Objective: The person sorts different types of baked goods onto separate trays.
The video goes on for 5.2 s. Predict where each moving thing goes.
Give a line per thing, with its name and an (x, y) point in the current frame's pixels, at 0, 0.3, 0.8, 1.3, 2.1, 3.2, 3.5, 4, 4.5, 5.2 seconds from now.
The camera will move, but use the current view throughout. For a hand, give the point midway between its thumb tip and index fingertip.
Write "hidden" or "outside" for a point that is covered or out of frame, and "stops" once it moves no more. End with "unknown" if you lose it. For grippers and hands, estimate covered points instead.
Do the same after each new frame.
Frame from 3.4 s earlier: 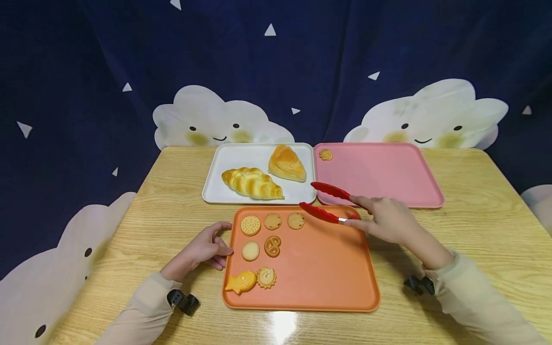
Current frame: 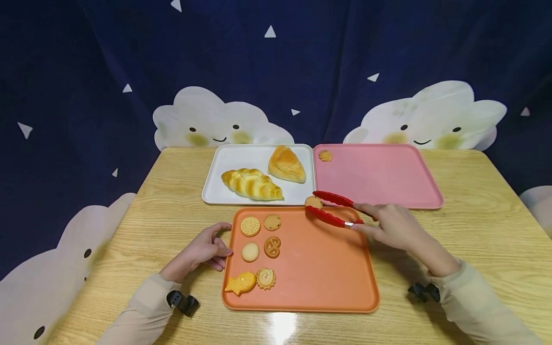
red tongs: (348, 213) (354, 208) (358, 197) (359, 185) (356, 182) (359, 200) (355, 210) (345, 219) (328, 222) (310, 223)
chocolate chip cookie: (314, 203) (320, 197) (325, 187) (330, 174) stops
right hand: (355, 217) (360, 212) (365, 201) (365, 187) (360, 182) (365, 203) (360, 214) (350, 223) (332, 226) (313, 225)

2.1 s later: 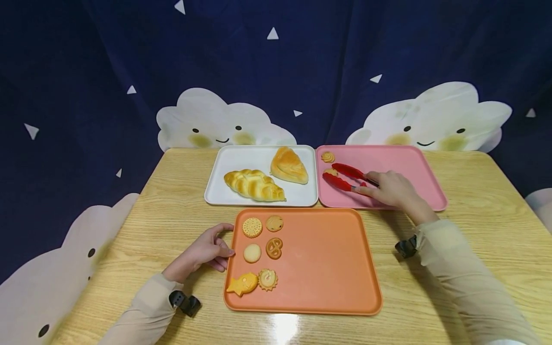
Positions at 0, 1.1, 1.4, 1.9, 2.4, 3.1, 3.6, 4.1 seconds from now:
red tongs: (359, 183) (361, 202) (357, 211) (347, 220) (330, 224) (312, 224) stops
right hand: (362, 183) (367, 204) (363, 215) (352, 225) (334, 227) (315, 227) (311, 228) (311, 228)

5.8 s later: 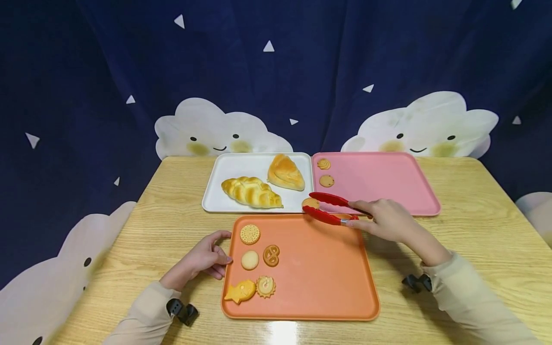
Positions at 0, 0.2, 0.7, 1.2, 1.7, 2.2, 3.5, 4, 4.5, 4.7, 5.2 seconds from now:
red tongs: (345, 212) (351, 208) (359, 205) (361, 204) (356, 213) (346, 224) (315, 251) (309, 251) (309, 252) (309, 251) (318, 242)
chocolate chip cookie: (310, 204) (317, 199) (327, 198) stops
pretzel-shaped cookie: (271, 255) (271, 255) (271, 255) (271, 255) (271, 255) (271, 255) (271, 255) (271, 255) (271, 253) (272, 252) (280, 242)
right hand: (350, 216) (356, 212) (364, 208) (366, 207) (361, 217) (350, 229) (318, 252) (312, 252) (311, 253) (312, 253) (322, 245)

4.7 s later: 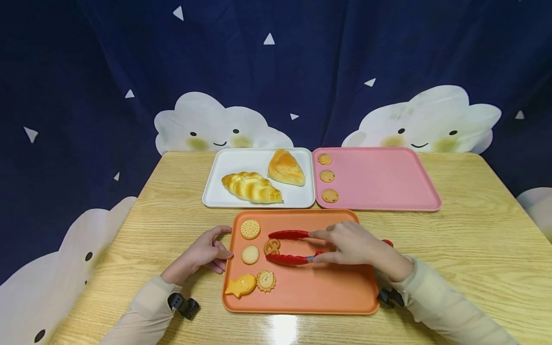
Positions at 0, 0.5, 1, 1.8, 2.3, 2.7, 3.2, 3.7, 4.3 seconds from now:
red tongs: (310, 246) (319, 238) (330, 227) (350, 199) (360, 184) (366, 173) (369, 165) (368, 168) (366, 172)
pretzel-shaped cookie: (273, 247) (281, 238) (292, 225) (316, 192) (329, 175) (335, 163) (341, 157) stops
right hand: (313, 248) (322, 241) (334, 230) (356, 204) (368, 186) (371, 174) (372, 170) (371, 170) (370, 174)

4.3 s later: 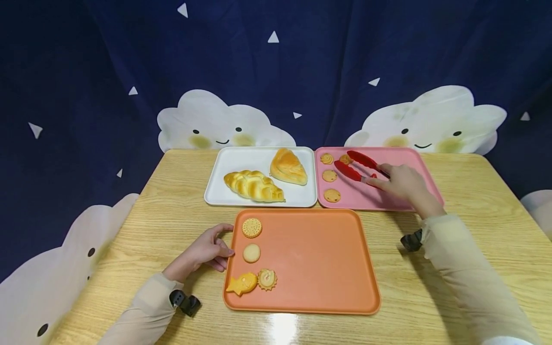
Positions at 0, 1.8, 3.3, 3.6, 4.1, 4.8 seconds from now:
red tongs: (369, 172) (326, 222) (288, 228) (295, 226) (317, 221) (354, 207)
round patterned cracker: (252, 227) (252, 227) (252, 228) (260, 225) (282, 217) (317, 197)
right hand: (373, 174) (331, 225) (290, 231) (299, 228) (321, 225) (358, 210)

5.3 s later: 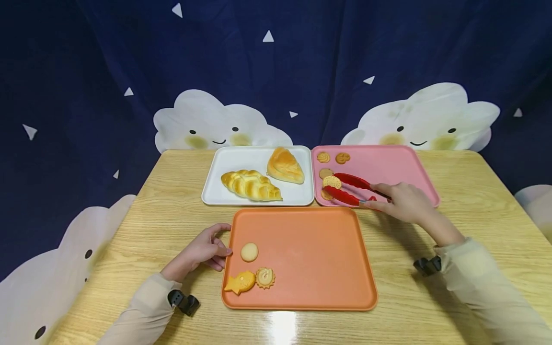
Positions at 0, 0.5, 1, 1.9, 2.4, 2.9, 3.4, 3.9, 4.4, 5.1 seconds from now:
red tongs: (365, 195) (372, 186) (372, 188) (339, 227) (324, 255) (311, 266) (310, 264) (321, 250) (346, 233) (380, 209)
round patterned cracker: (332, 183) (342, 174) stops
lion-face cookie: (265, 278) (265, 278) (265, 278) (265, 278) (265, 278) (265, 278) (265, 271) (274, 254) (300, 228) (338, 199)
right hand: (371, 196) (376, 187) (376, 188) (345, 231) (328, 256) (315, 267) (314, 266) (326, 253) (352, 237) (387, 214)

